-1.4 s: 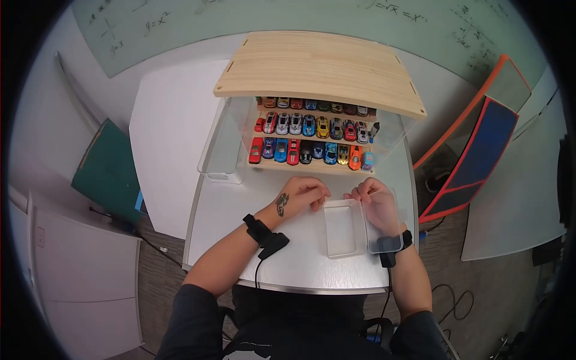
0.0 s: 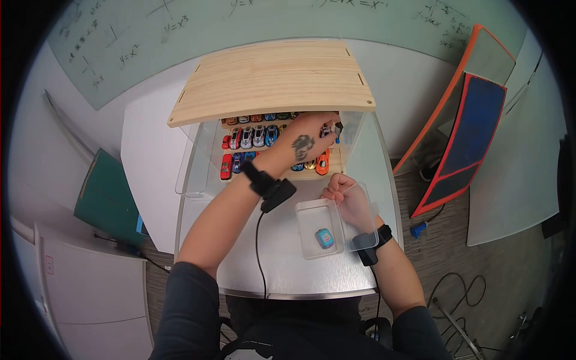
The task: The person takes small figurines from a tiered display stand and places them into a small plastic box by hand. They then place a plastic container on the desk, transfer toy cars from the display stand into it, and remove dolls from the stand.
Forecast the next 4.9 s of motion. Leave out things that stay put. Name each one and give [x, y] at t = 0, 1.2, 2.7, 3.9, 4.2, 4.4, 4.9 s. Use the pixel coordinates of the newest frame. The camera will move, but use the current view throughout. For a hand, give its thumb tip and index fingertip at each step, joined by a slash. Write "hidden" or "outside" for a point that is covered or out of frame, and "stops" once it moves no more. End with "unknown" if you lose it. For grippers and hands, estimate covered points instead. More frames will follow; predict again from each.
gray figurine with blue feet: [337, 131] [314, 236] [314, 236] [314, 236] [314, 236] [314, 236] hidden
small purple-haired doll: hidden hidden hidden hidden hidden [322, 137] [321, 228]
left hand: [337, 137]/[335, 124] [340, 105]/[332, 106] [341, 98]/[337, 97] [330, 101]/[325, 98] [332, 102]/[328, 96] [330, 158]/[332, 142] [246, 135]/[241, 118]

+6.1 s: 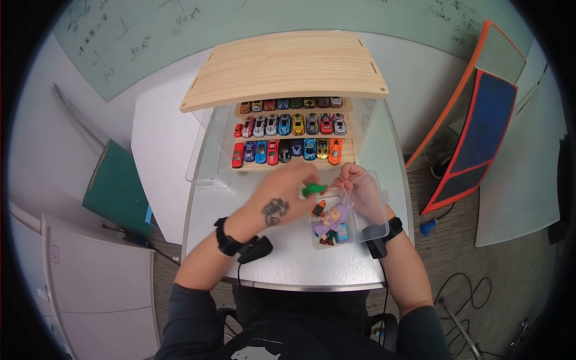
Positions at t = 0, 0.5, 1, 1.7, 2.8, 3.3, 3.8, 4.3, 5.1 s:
small clear lidded box: [331, 220] [330, 218] [329, 218] [329, 218] [333, 227] [335, 224] [373, 193] [385, 168] [382, 161]
bright green figurine: [312, 189] [330, 200] [330, 200] [330, 200] hidden hidden hidden hidden hidden
small red figurine: [239, 130] [239, 129] [240, 128] [316, 208] hidden hidden hidden hidden hidden
brown-haired doll in purple dress: hidden hidden hidden hidden [325, 194] [328, 213] [380, 145] stops
left hand: [310, 190]/[312, 182] [237, 138]/[235, 126] [241, 140]/[240, 135] [317, 116]/[317, 102] [311, 213]/[321, 204] [327, 235]/[338, 227] [347, 212]/[346, 201] [375, 181]/[364, 182] [273, 183]/[272, 187]
right hand: [344, 183]/[346, 178] [345, 183]/[346, 177] [343, 184]/[346, 178] [344, 180]/[346, 178] [339, 176]/[343, 174] [343, 178]/[346, 177] [400, 159]/[399, 156] [429, 149]/[412, 143] [341, 184]/[334, 186]

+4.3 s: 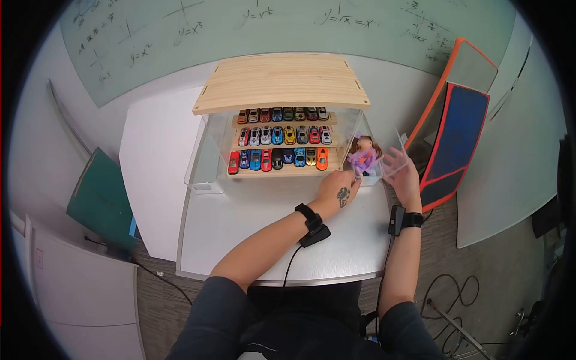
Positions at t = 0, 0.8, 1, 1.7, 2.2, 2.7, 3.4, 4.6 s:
long clear plastic container: [208, 156] [208, 156] [208, 156] [207, 192] [292, 210] [300, 222] stops
red toy car: [234, 162] [234, 162] [234, 162] [234, 162] [234, 162] [236, 162] [251, 192] [248, 193]
left hand: [359, 182]/[349, 185] [269, 186]/[267, 191] [274, 190]/[271, 192] [210, 238]/[211, 235] [315, 211]/[323, 190] [228, 172]/[235, 154] [252, 193]/[248, 186] [240, 190]/[249, 183]
right hand: [405, 152]/[390, 149] [330, 186]/[324, 188] [333, 181]/[327, 185] [330, 183]/[325, 185] [336, 184]/[324, 179] [344, 198]/[327, 190] [344, 197]/[328, 188] [344, 197]/[326, 185]

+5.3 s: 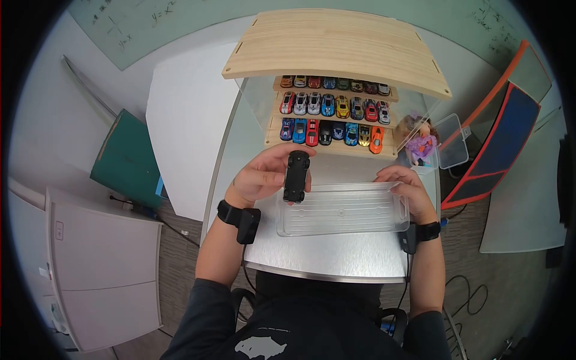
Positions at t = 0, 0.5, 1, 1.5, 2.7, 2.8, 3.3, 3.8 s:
red toy car: [296, 176] [292, 179] [304, 197] [302, 197] [281, 210] stops
orange toy car: [376, 139] [376, 139] [376, 139] [376, 139] [375, 146] [375, 146] [374, 147] [346, 202]
left hand: [282, 177]/[311, 147] [287, 192]/[301, 166] [304, 211]/[317, 190] [305, 213]/[316, 193] [281, 151]/[278, 158] stops
right hand: [395, 192]/[379, 175] [394, 191]/[379, 175] [392, 190]/[379, 173] [390, 188]/[377, 173] [371, 158]/[361, 132] [370, 160]/[363, 133] [371, 149]/[364, 139] [351, 201]/[340, 193]

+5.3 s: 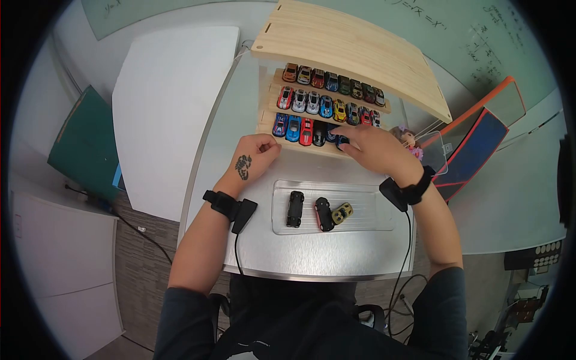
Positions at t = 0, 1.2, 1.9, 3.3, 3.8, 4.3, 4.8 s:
blue patterned toy car: [343, 141] [292, 170] [269, 159] [297, 231] stops
purple-blue toy car: [280, 125] [280, 125] [280, 125] [277, 128] [268, 137] [299, 201] [318, 212]
light blue toy car: [292, 129] [292, 129] [292, 129] [292, 132] [286, 129] [297, 223] [312, 233]
left hand: [278, 147]/[275, 154] [278, 147]/[275, 153] [280, 154]/[278, 144] [289, 151]/[300, 129] [284, 138]/[287, 125] [296, 220]/[312, 207] [292, 152]/[302, 138]
right hand: [341, 145]/[336, 132] [333, 184]/[333, 178] [392, 177]/[370, 173] [384, 182]/[361, 167] stops

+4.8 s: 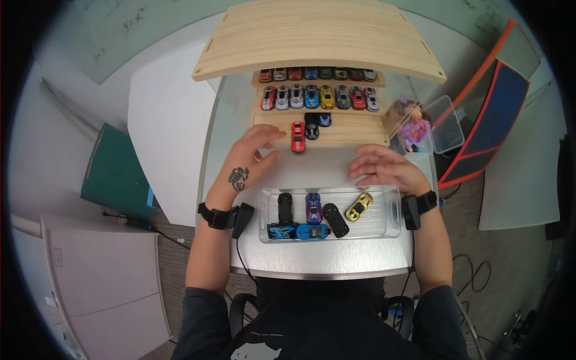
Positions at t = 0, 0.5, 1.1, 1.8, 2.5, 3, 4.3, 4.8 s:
red toy car with white stripes: [298, 137] hidden hidden [291, 148] [297, 173] [308, 207] hidden hidden
black toy car: [311, 127] [313, 126] [304, 134] [324, 162] [326, 166] [344, 196] [382, 219] [382, 219]
navy toy car with white markings: [325, 120] [325, 120] [325, 120] [325, 120] [325, 120] hidden [333, 221] [335, 210]
left hand: [277, 153]/[284, 137] [306, 152]/[321, 131] [279, 145]/[288, 137] [290, 166]/[304, 150] [315, 175]/[319, 154] [330, 206]/[340, 187] [334, 217]/[357, 202] [277, 112]/[280, 90]
right hand: [381, 167]/[358, 151] [376, 169]/[355, 152] [376, 168]/[355, 152] [375, 164]/[354, 151] [375, 162]/[353, 149] [376, 158]/[353, 150] stops

